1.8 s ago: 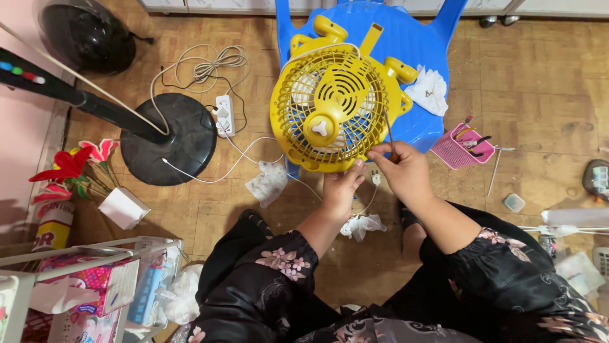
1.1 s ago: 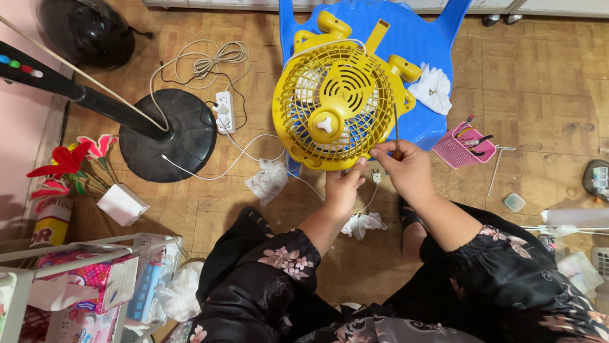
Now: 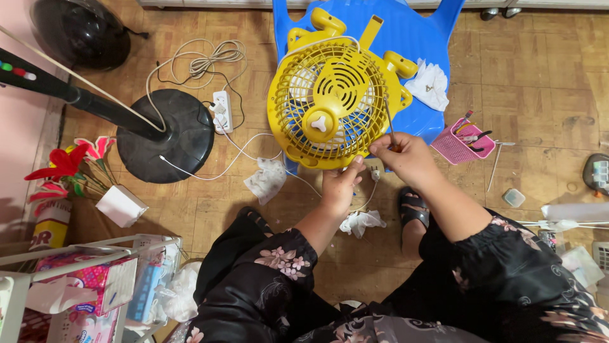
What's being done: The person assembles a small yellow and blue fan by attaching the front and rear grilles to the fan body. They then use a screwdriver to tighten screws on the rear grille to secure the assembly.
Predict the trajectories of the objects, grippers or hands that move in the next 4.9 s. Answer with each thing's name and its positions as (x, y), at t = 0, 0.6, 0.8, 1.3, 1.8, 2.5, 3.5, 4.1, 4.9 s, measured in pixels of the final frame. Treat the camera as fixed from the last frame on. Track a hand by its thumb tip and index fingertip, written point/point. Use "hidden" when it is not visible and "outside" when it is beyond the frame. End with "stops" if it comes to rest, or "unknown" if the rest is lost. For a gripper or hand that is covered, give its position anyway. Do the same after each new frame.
orange-handled screwdriver: (393, 139) (401, 127) (434, 111) (425, 127) (415, 132) (407, 134) (397, 122) (393, 128) (394, 129)
right hand: (374, 150)/(374, 149) (396, 145)/(391, 134) (432, 119)/(431, 97) (416, 144)/(419, 122) (407, 135)/(413, 130) (400, 137)/(405, 132) (408, 116)/(405, 90) (406, 125)/(385, 105) (402, 123)/(390, 112)

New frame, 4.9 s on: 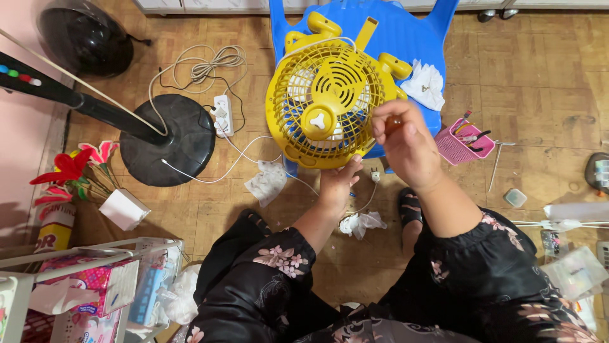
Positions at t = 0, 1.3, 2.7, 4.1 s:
orange-handled screwdriver: (386, 129) (378, 134) (372, 136) (382, 135)
right hand: (394, 123)/(383, 112) (387, 135)/(367, 121) (369, 140)/(367, 128) (385, 141)/(394, 124)

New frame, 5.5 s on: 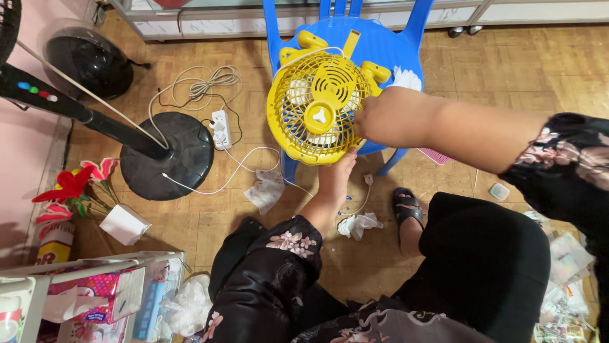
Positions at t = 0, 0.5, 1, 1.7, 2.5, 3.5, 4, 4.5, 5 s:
small yellow fan: (323, 105) (319, 107) (319, 104) (318, 104) (318, 106) (317, 105) (319, 108) (315, 98) (313, 94)
left hand: (353, 151)/(348, 141) (351, 151)/(346, 141) (350, 149)/(348, 141) (348, 152)/(345, 145) (347, 153)/(345, 144) (349, 157)/(343, 146) (351, 154)/(350, 151) (281, 168)/(276, 165) (258, 104)/(271, 105)
right hand: (376, 133)/(371, 129) (365, 139)/(369, 124) (379, 129)/(383, 126) (377, 135)/(375, 132) (374, 128)/(373, 129) (373, 136)/(377, 135) (358, 141)/(367, 124) (373, 123)/(375, 114) (365, 133)/(364, 130)

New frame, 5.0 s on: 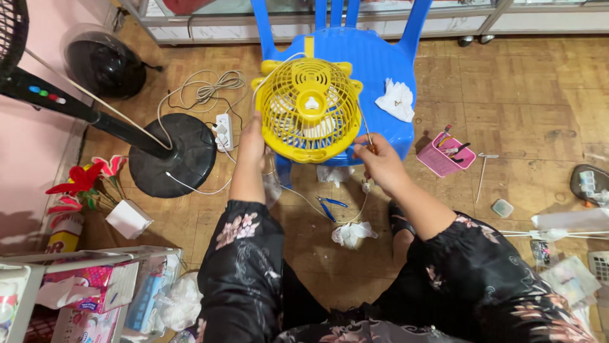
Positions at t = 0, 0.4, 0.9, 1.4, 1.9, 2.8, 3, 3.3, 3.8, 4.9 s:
small yellow fan: (309, 107) (316, 114) (325, 113) (329, 115) (329, 119) stops
orange-handled screwdriver: (370, 140) (382, 114) (407, 99) (405, 99) (412, 95) (372, 153) (371, 153) (369, 152) (368, 153) (380, 147)
left hand: (257, 114)/(271, 115) (296, 156)/(299, 151) (316, 157)/(316, 150) (343, 165)/(334, 157) (348, 167)/(344, 163) stops
right hand: (358, 148)/(358, 145) (379, 130)/(377, 123) (400, 111)/(403, 106) (403, 108)/(409, 108) (408, 103)/(415, 104) (359, 159)/(363, 157) (359, 159)/(364, 156) (356, 160)/(362, 154) (357, 159)/(362, 156) (360, 155)/(369, 157)

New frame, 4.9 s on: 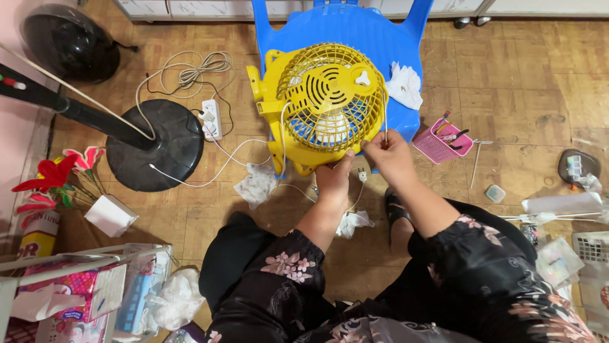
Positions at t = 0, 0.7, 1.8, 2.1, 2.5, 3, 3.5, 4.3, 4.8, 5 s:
orange-handled screwdriver: (385, 133) (452, 87) (397, 124) (392, 115) (395, 112) (381, 115) (382, 116) (390, 114) stops
right hand: (364, 143)/(373, 145) (462, 88)/(471, 91) (401, 121)/(403, 117) (397, 116)/(400, 91) (391, 108)/(401, 95) (382, 108)/(373, 102) (393, 115)/(379, 94) (390, 113)/(381, 103) (394, 116)/(374, 104) (377, 118)/(377, 110)

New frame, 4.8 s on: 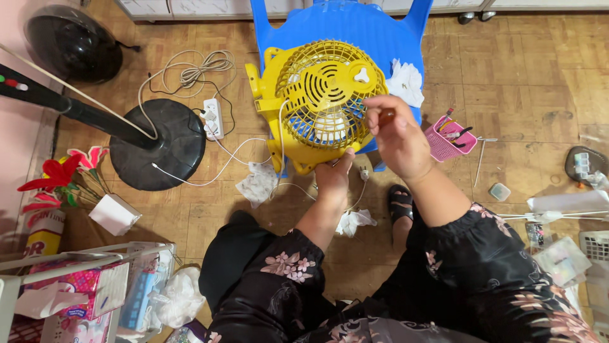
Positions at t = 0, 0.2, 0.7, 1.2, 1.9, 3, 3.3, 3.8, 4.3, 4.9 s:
orange-handled screwdriver: (383, 118) (388, 118) (391, 116) (385, 118) (396, 119) (380, 125) (394, 115) (384, 126) (376, 133) (364, 145)
right hand: (394, 118)/(374, 105) (377, 119)/(377, 111) (383, 115)/(390, 105) (387, 116)/(378, 103) (386, 114)/(385, 106) (385, 130)/(373, 111) (386, 112)/(391, 103) (374, 128)/(374, 117) (377, 142)/(369, 123) (384, 157)/(379, 150)

